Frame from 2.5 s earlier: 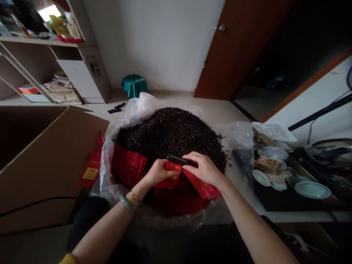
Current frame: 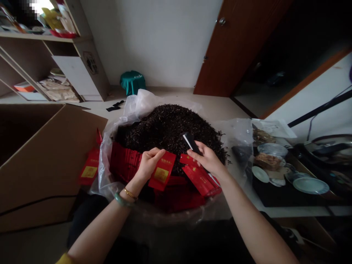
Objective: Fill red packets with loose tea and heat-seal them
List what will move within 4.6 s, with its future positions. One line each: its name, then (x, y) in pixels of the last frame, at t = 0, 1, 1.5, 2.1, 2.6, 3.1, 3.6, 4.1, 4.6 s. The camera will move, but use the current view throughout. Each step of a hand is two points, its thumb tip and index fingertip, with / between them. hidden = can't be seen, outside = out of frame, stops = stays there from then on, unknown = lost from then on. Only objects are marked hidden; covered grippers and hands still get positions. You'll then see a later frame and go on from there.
black handheld heat sealer: (193, 144) (184, 156) (185, 151) (191, 158) (192, 150) (199, 152) hidden hidden hidden
red packet with gold label: (163, 170) (171, 165) (168, 163) (70, 176) (80, 186) stops
red packet with gold label: hidden hidden hidden (188, 159) (186, 155) (179, 156) (178, 152) (177, 157) (178, 156)
left hand: (167, 151)/(164, 160) (179, 167)/(175, 163) (172, 161)/(169, 158) (174, 155)/(175, 155) (175, 160)/(173, 151) (174, 157)/(167, 158) (177, 159)/(173, 155) (177, 160)/(178, 159) (173, 157)/(175, 156)
right hand: (188, 152)/(188, 144) (182, 163)/(181, 152) (182, 159)/(183, 149) (194, 165)/(194, 155) (190, 161)/(192, 156) (199, 161)/(196, 154) (190, 151)/(189, 139) (189, 150)/(190, 153) (183, 158)/(182, 155)

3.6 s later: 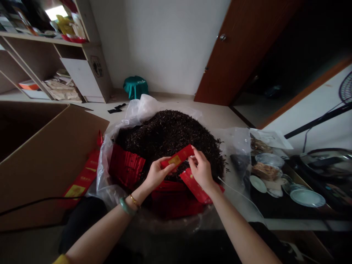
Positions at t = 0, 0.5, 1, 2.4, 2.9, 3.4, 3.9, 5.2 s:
red packet with gold label: (178, 158) (177, 163) (178, 161) (175, 170) (173, 168) (168, 163) (163, 159) (159, 164)
left hand: (177, 164)/(173, 161) (177, 165)/(178, 164) (173, 162)/(175, 161) (172, 174)/(176, 161) (171, 172)/(173, 160) (165, 167)/(169, 156) (165, 165)/(165, 147) (151, 160)/(154, 161)
right hand: (190, 157)/(189, 145) (189, 156)/(190, 159) (183, 163)/(182, 160) (179, 164)/(167, 164) (179, 163)/(167, 164) (191, 153)/(181, 161) (177, 183)/(170, 163) (174, 177)/(165, 170)

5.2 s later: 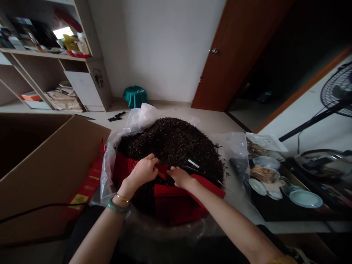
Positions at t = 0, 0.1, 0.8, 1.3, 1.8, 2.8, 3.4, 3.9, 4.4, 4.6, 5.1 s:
red packet with gold label: (162, 170) (162, 172) (164, 173) (165, 172) (165, 175) (166, 174) (163, 161) (164, 162) (166, 163) (166, 164) (168, 167)
left hand: (154, 166)/(158, 167) (154, 166)/(157, 169) (160, 166)/(163, 167) (160, 164)/(165, 164) (167, 165)/(168, 165) (164, 167)/(167, 166) (156, 162)/(158, 161) (160, 161)/(161, 161) (160, 162)/(163, 162) (160, 162)/(162, 161) (163, 164)/(164, 164)
right hand: (177, 182)/(168, 176) (175, 180)/(170, 177) (166, 158)/(168, 152) (168, 162)/(165, 150) (168, 173)/(163, 158) (169, 167)/(162, 151) (166, 187)/(155, 176) (171, 177)/(166, 174) (169, 153)/(164, 149) (176, 156)/(171, 156) (169, 166)/(170, 166)

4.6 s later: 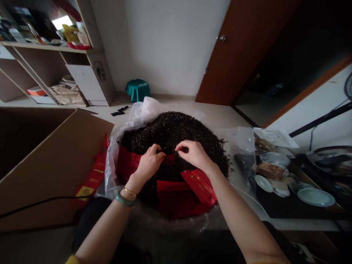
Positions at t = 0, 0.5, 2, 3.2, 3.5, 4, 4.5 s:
red packet with gold label: (168, 158) (170, 162) (172, 160) (173, 165) stops
left hand: (162, 157)/(165, 156) (166, 159)/(166, 159) (166, 160)/(166, 160) (172, 158)/(168, 158) (171, 157)/(167, 157) (170, 155)/(166, 156) (168, 154)/(165, 155)
right hand: (179, 151)/(174, 151) (171, 160)/(173, 161) (174, 160)/(173, 159) (176, 164)/(175, 157) (174, 170)/(180, 170) (176, 157)/(176, 151) (175, 157)/(176, 153)

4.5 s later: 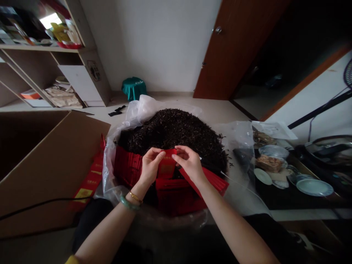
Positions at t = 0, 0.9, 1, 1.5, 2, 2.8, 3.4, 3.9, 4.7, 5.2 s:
black handheld heat sealer: hidden hidden hidden (200, 159) (196, 158) (177, 158) (177, 158) (176, 158) (183, 157) hidden
red packet with gold label: (167, 164) (169, 164) (170, 165) (170, 180) (170, 172) (169, 171) (170, 170) (169, 170) (167, 165) (172, 172)
left hand: (165, 152)/(162, 154) (176, 162)/(175, 160) (178, 165)/(176, 162) (184, 175)/(180, 176) (182, 167)/(180, 166) (181, 168)/(178, 166) (180, 168)/(178, 166) (179, 167)/(176, 167) (169, 154)/(168, 160) (171, 156)/(170, 161)
right hand: (171, 155)/(173, 151) (174, 155)/(175, 156) (174, 156)/(174, 157) (168, 162)/(167, 163) (198, 164)/(198, 153) (177, 164)/(172, 155) (178, 163)/(174, 157) (176, 162)/(171, 157) (180, 156)/(177, 149) (176, 156)/(173, 155)

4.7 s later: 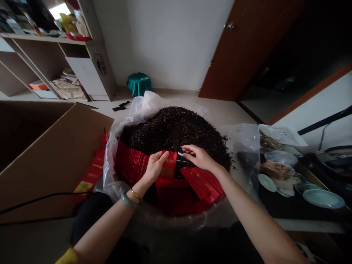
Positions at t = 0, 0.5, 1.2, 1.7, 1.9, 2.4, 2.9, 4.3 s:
red packet with gold label: (168, 164) (173, 171) (173, 162) (172, 166) (172, 164) (104, 138) (90, 155) (90, 155)
red packet with gold label: hidden hidden hidden hidden hidden (187, 172) (179, 169) (179, 155)
left hand: (171, 152)/(170, 159) (173, 156)/(172, 160) (168, 156)/(163, 141) (171, 155)/(170, 157) (164, 148)/(163, 153) (143, 138)/(153, 143) (182, 171)/(182, 166) (171, 152)/(172, 151)
right hand: (182, 155)/(180, 148) (179, 155)/(176, 154) (178, 156)/(176, 153) (178, 156)/(176, 157) (188, 144)/(183, 143) (184, 174)/(188, 169) (184, 165)/(180, 168) (183, 153)/(179, 151)

